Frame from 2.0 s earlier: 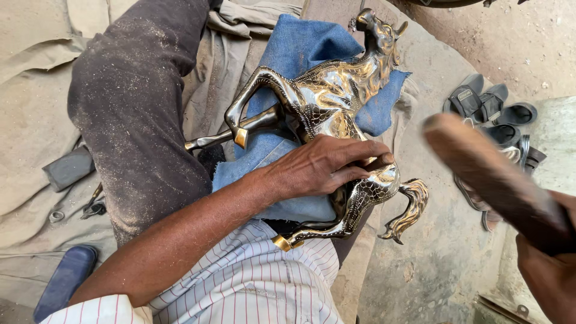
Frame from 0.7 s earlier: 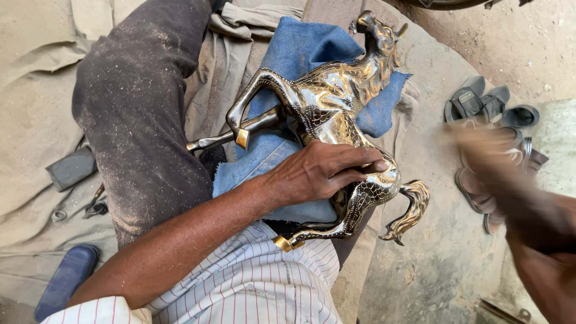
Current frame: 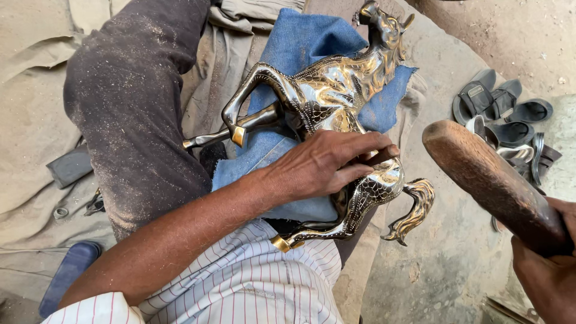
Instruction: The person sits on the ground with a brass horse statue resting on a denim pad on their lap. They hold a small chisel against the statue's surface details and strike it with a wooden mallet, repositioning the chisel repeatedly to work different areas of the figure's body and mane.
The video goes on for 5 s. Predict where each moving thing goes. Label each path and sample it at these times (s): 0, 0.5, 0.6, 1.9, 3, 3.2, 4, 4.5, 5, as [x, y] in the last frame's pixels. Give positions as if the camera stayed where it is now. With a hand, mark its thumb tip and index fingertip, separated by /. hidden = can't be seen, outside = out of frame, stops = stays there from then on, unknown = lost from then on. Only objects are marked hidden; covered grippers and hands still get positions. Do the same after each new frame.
small chisel: [380, 157] [382, 162] [383, 162] [384, 169] [392, 177] [391, 179] [399, 185] [394, 181] [422, 196]
wooden mallet: [498, 187] [492, 191] [477, 195] [506, 208] [480, 216] [542, 253] [517, 271] [482, 220] [495, 271]
left hand: [374, 176]/[394, 150] [374, 180]/[395, 153] [373, 179]/[393, 154] [374, 180]/[400, 161] [378, 178]/[405, 174] [375, 176]/[407, 175] [385, 188]/[413, 181] [375, 182]/[408, 177] [391, 184]/[432, 180]
right hand: [520, 230]/[526, 219] [518, 233]/[523, 224] [518, 233]/[523, 224] [506, 246]/[529, 228] [489, 242]/[505, 239] [484, 241]/[499, 237] [466, 240]/[480, 248] [463, 239]/[479, 234] [433, 243]/[454, 243]

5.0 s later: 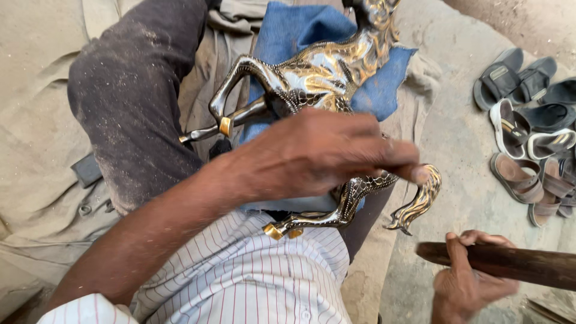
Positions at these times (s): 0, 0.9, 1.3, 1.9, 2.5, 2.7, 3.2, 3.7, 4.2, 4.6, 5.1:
brass horse statue: [320, 103] [320, 103] [320, 103] [328, 129] [315, 136] [295, 151] [194, 58] [227, 99] [230, 124] [232, 127] [234, 117]
small chisel: [403, 172] [334, 76] [317, 37] [309, 28] [329, 50] [264, 60] hidden hidden hidden hidden [215, 187]
left hand: [371, 162]/[411, 153] [334, 100]/[340, 60] [325, 70]/[325, 24] [311, 42]/[318, 30] [349, 78]/[322, 63] [298, 74]/[271, 63] [147, 138]/[55, 124] [248, 171]/[222, 160] [235, 188]/[225, 171] [255, 190]/[247, 165] [240, 171]/[247, 150]
right hand: [443, 234]/[465, 233] [388, 260]/[404, 248] [382, 245]/[402, 231] [412, 214]/[446, 200] [412, 202]/[403, 199] [424, 195]/[413, 184] outside outside [293, 48]/[279, 21] [309, 69]/[299, 41] [347, 131]/[347, 118]

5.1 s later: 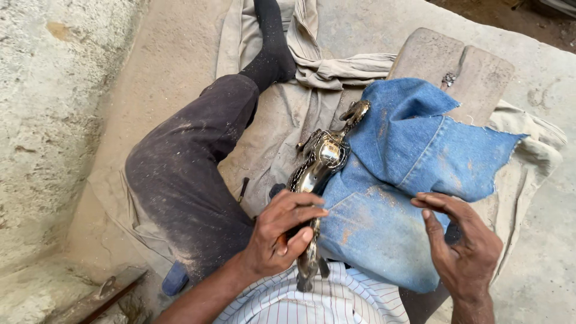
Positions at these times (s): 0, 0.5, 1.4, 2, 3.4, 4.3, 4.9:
brass horse statue: [311, 180] [309, 183] [310, 197] stops
small chisel: [282, 243] [288, 253] [276, 168] [303, 164] [330, 142] [329, 142] [335, 145]
wooden mallet: hidden hidden hidden [502, 289] [479, 133] [457, 112] [464, 106]
left hand: [307, 233]/[317, 213] [317, 233]/[327, 212] [269, 179]/[275, 160] [307, 177]/[307, 167] [333, 160]/[329, 126] [334, 160]/[327, 129] [340, 164]/[332, 129]
right hand: [425, 211]/[428, 198] [505, 278]/[511, 268] [436, 262]/[441, 261] [489, 261]/[502, 259] [500, 180]/[504, 143] [487, 164]/[472, 123] [479, 166]/[477, 131]

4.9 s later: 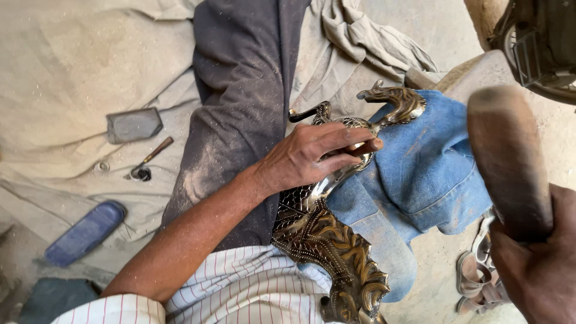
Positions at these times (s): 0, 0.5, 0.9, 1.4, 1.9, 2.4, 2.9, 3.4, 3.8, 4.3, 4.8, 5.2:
small chisel: [364, 148] [364, 152] [371, 151] [377, 159] [381, 160] [382, 158] [383, 161] [376, 147] [378, 146] [375, 139] stops
wooden mallet: [510, 164] [455, 181] [541, 239] [509, 186] [534, 181] [542, 180] [490, 165] [501, 278] [485, 247] [443, 185] [444, 177] [452, 164]
left hand: [356, 168]/[376, 132] [357, 167]/[378, 136] [363, 168]/[384, 136] [364, 173]/[390, 146] [366, 172]/[392, 149] [366, 172]/[394, 148] [368, 173]/[398, 152] [369, 164]/[390, 140] [370, 164]/[391, 132] [370, 158]/[386, 125] stops
right hand: [494, 223]/[511, 194] [491, 224]/[512, 200] [475, 231]/[491, 229] [465, 233]/[483, 221] [456, 213]/[472, 205] [458, 198]/[483, 191] [441, 216]/[466, 200] [423, 256]/[447, 258] [423, 252]/[447, 244] [412, 240]/[433, 225] [447, 217]/[465, 189] [449, 210]/[465, 182]

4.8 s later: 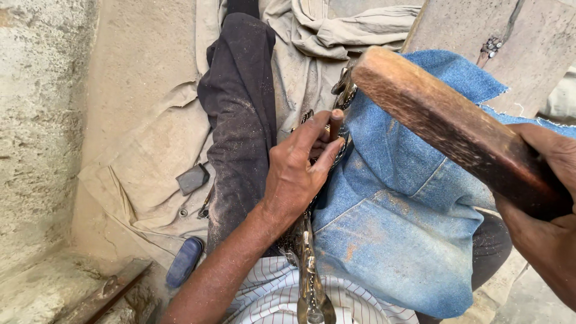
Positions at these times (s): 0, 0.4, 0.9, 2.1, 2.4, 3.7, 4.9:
wooden mallet: [464, 135] [462, 116] [437, 136] [485, 97] [470, 96] [518, 93] [506, 95]
right hand: [492, 186]/[499, 140] [489, 176]/[490, 132] [495, 188]/[480, 131] [478, 175]/[494, 122] [468, 182]/[465, 125] [475, 180]/[484, 135] [459, 186]/[476, 122]

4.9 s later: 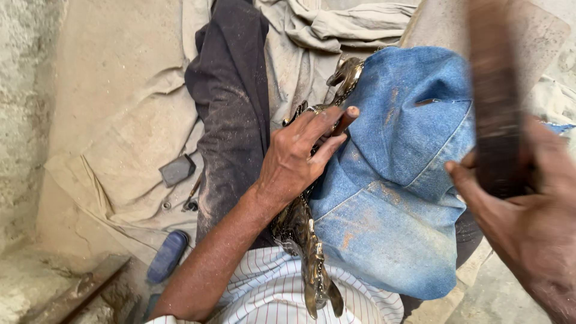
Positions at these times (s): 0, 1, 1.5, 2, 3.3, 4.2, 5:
small chisel: [343, 123] [342, 127] [346, 121] [345, 121] [279, 111] [341, 122] [346, 122]
wooden mallet: [497, 95] [404, 126] [481, 89] [423, 128] [508, 256] [455, 118] [427, 64]
left hand: [343, 139]/[339, 108] [343, 139]/[341, 111] [344, 139]/[343, 106] [344, 139]/[341, 105] [291, 132]/[287, 115] [337, 144]/[343, 105] [340, 144]/[346, 105]
right hand: [450, 178]/[469, 119] [445, 160]/[456, 105] [452, 160]/[499, 99] [465, 186]/[481, 130] [408, 226]/[428, 225] [487, 173]/[507, 135] [445, 140]/[448, 106]

